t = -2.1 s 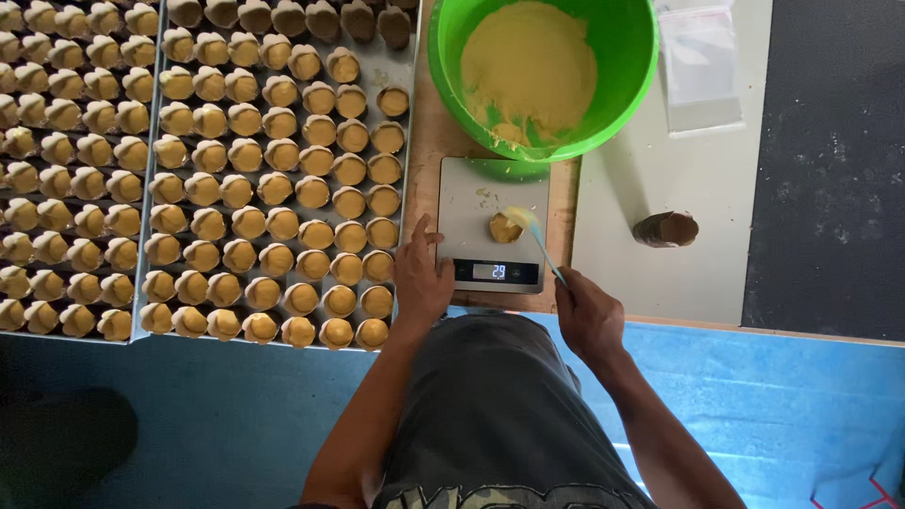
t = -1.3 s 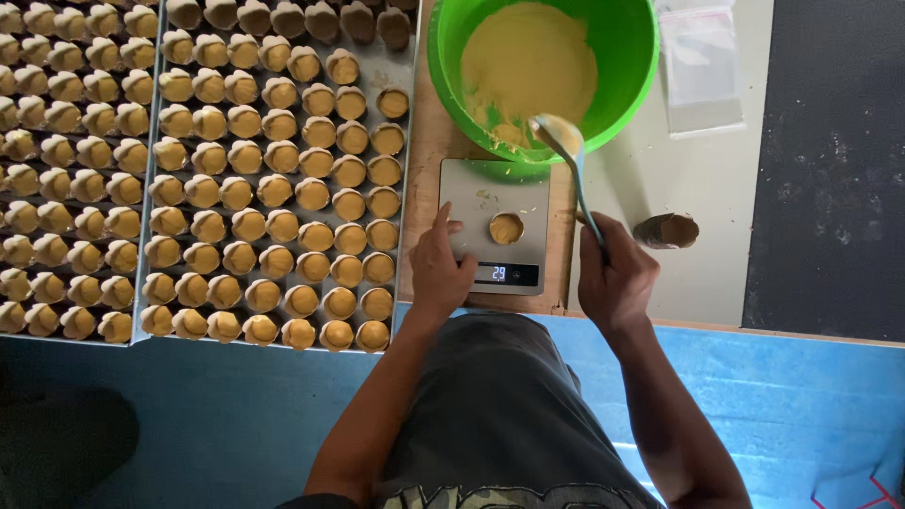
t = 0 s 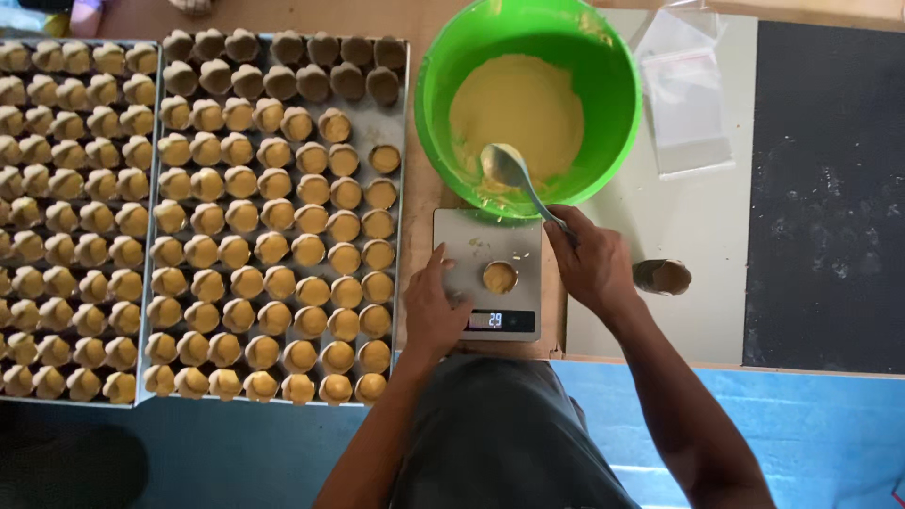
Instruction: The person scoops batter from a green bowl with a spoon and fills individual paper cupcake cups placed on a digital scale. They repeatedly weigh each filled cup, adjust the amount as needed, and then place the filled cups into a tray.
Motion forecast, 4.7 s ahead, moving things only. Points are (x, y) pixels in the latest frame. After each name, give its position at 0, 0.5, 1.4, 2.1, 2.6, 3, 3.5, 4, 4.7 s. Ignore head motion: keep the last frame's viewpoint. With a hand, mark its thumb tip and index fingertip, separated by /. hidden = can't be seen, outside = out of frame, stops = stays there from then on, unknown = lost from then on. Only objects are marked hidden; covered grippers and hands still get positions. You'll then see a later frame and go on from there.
light blue spoon: (526, 187) (529, 256) (535, 302) (537, 303) (537, 304) (537, 303) (541, 301) (547, 296) (513, 275)
brown paper cupcake cup: (499, 277) (499, 277) (499, 277) (499, 277) (499, 277) (499, 277) (499, 277) (499, 280) (380, 121)
left hand: (463, 300)/(443, 244) (449, 297)/(424, 250) (469, 318)/(499, 277) (488, 337)/(508, 290) (481, 336)/(505, 292) (478, 334)/(496, 303) (475, 317)/(478, 268) (505, 298)/(487, 245) (387, 127)/(347, 65)
right hand: (551, 224)/(546, 212) (562, 301)/(555, 285) (563, 340)/(552, 324) (560, 342)/(552, 326) (560, 345)/(552, 327) (559, 343)/(552, 327) (564, 343)/(555, 325) (567, 338)/(561, 324) (530, 318)/(528, 303)

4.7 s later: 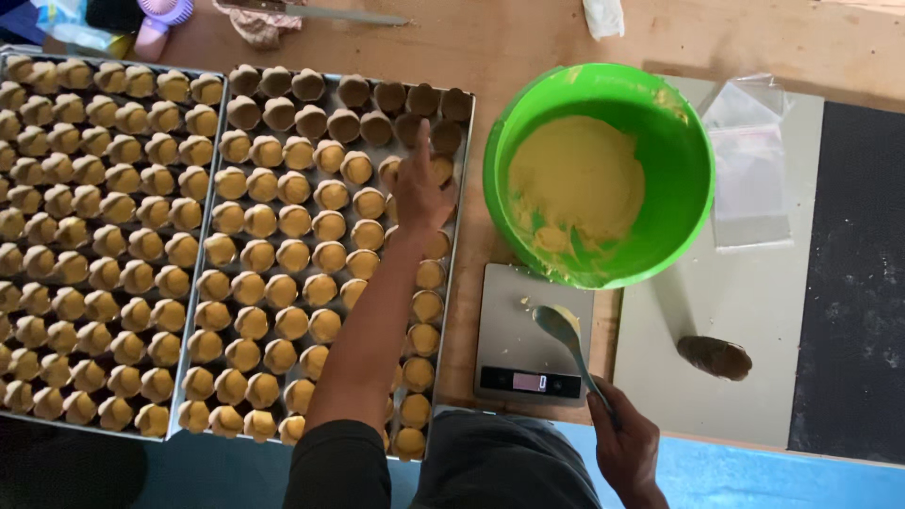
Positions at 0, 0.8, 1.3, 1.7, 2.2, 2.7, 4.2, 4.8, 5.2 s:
light blue spoon: (575, 351) (604, 210) (549, 149) (541, 212) (566, 255) (656, 341) (614, 390) (618, 388) (619, 377)
brown paper cupcake cup: (447, 137) (437, 119) (552, 318) (561, 328) stops
left hand: (451, 181)/(423, 123) (424, 130)/(441, 95) (548, 336)/(566, 315) (561, 356)/(579, 335) (508, 382)/(509, 359) (485, 402)/(483, 383) (481, 415)/(474, 393) stops
right hand: (593, 401)/(590, 382) (627, 263)/(628, 246) (554, 179)/(549, 185) (561, 236)/(554, 227) (593, 291)/(593, 289) (696, 394)/(676, 368) (653, 448)/(640, 426) (651, 443)/(639, 420) (643, 427)/(636, 403)

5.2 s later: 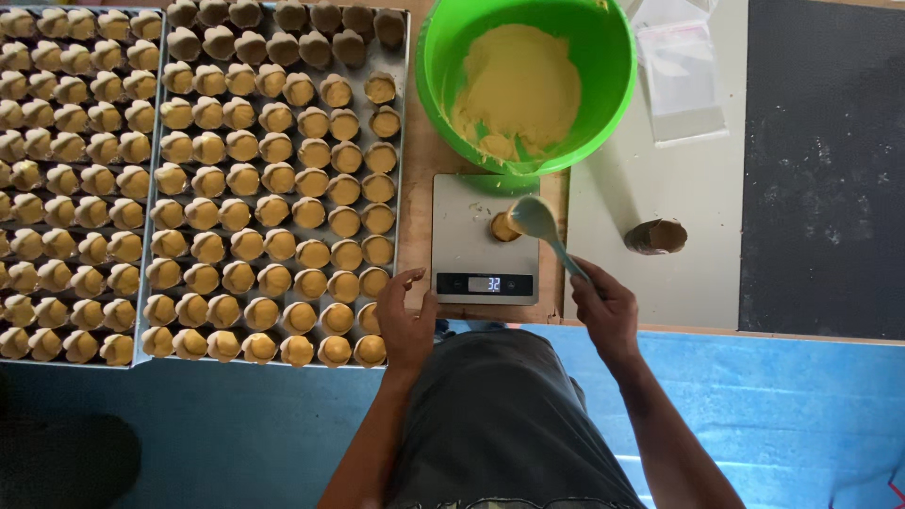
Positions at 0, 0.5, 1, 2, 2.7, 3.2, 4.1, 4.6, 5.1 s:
light blue spoon: (552, 238) (608, 191) (528, 120) (531, 186) (531, 238) (528, 243) (525, 160) (534, 154) (536, 148)
brown paper cupcake cup: (505, 226) (505, 226) (505, 226) (505, 226) (505, 226) (505, 226) (505, 226) (476, 215) (379, 44)
left hand: (428, 290)/(420, 269) (425, 288)/(417, 269) (413, 296)/(407, 275) (480, 262)/(473, 234) (499, 270)/(475, 221) (496, 271)/(471, 218) (480, 258)/(456, 201) (482, 229)/(458, 172) (389, 49)/outside
right hand: (577, 279)/(570, 260) (636, 247)/(625, 224) (548, 184)/(546, 157) (555, 240)/(547, 219) (551, 274)/(544, 255) (549, 277)/(544, 267) (537, 212)/(537, 203) (544, 213)/(540, 200) (538, 201)/(536, 188)

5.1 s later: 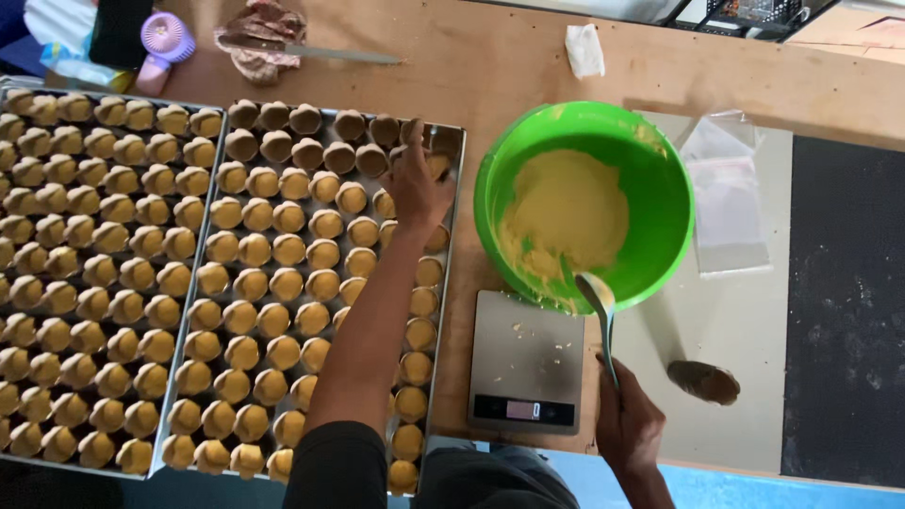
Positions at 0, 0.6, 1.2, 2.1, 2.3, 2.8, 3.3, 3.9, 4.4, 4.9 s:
light blue spoon: (604, 314) (584, 297) (616, 294) (534, 238) (546, 261) (592, 299) (632, 344) (595, 413) stops
brown paper cupcake cup: (445, 141) (445, 141) (445, 141) (529, 346) (535, 349) (532, 357) stops
left hand: (449, 176)/(418, 125) (449, 194)/(429, 141) (438, 144)/(436, 146) (530, 372)/(531, 357) (537, 380)/(550, 364) (510, 404)/(515, 384) (460, 444)/(461, 430) (449, 473)/(444, 459) stops
right hand: (606, 374)/(603, 356) (595, 355)/(587, 335) (624, 352)/(621, 332) (556, 255)/(555, 265) (580, 283)/(584, 288) (636, 318)/(610, 307) (701, 362)/(679, 349) (641, 456)/(626, 440) (644, 466)/(629, 449) (644, 467)/(626, 451)

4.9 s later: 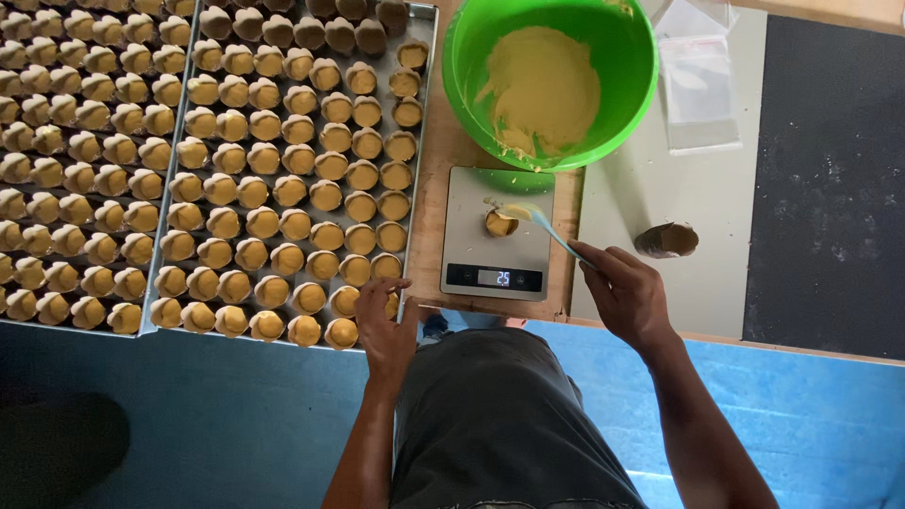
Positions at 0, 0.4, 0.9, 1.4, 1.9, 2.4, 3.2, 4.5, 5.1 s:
light blue spoon: (543, 223) (542, 225) (558, 212) (595, 170) (577, 184) (539, 234) (526, 229) (551, 225) (557, 222)
left hand: (411, 300)/(409, 282) (414, 295)/(412, 280) (415, 290)/(413, 275) (421, 283)/(418, 269) (418, 282)/(415, 268) (420, 284)/(418, 270) (458, 270)/(462, 232) (500, 263)/(505, 212) (502, 267)/(508, 219)
right hand: (588, 263)/(571, 248) (585, 263)/(570, 247) (603, 256)/(588, 239) (634, 222)/(626, 200) (615, 234)/(605, 213) (574, 277)/(562, 257) (556, 269)/(545, 252) (577, 268)/(569, 250) (583, 266)/(574, 248)

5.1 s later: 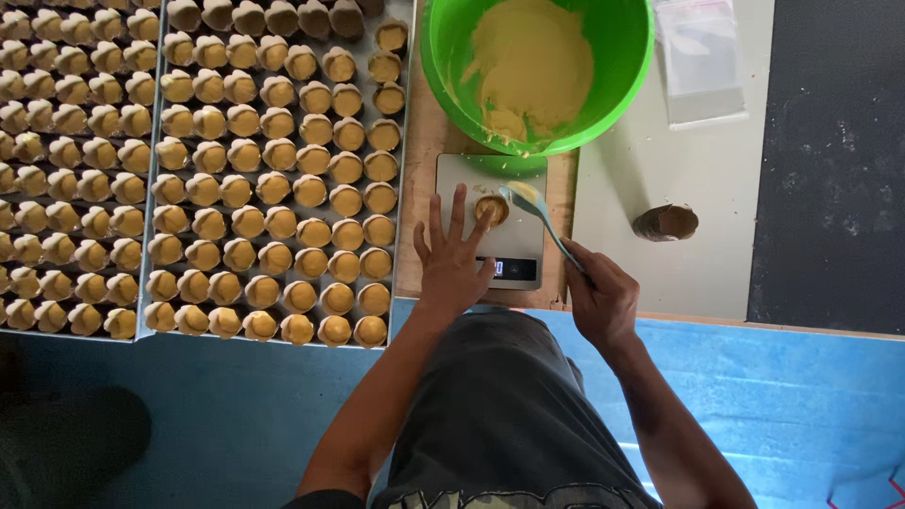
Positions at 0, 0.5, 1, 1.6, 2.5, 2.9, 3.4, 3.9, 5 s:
light blue spoon: (543, 215) (543, 212) (543, 195) (528, 166) (549, 115) (508, 24) (492, 82) (523, 117) (549, 149)
brown paper cupcake cup: (491, 211) (491, 211) (490, 209) outside outside stops
brown paper cupcake cup: hidden hidden outside outside outside outside (484, 208) (489, 214) (489, 214)
left hand: (491, 261)/(495, 211) (487, 260)/(491, 211) (497, 223)/(482, 161) outside outside outside (473, 186)/(469, 150) (452, 196)/(425, 168) (369, 282)/(343, 264)
right hand: (571, 261)/(562, 242) (570, 258)/(561, 240) (572, 245)/(566, 227) (551, 215)/(546, 197) (564, 162)/(567, 143) (533, 55)/(527, 47) (523, 123)/(514, 104) (559, 139)/(557, 147) (592, 179)/(589, 185)

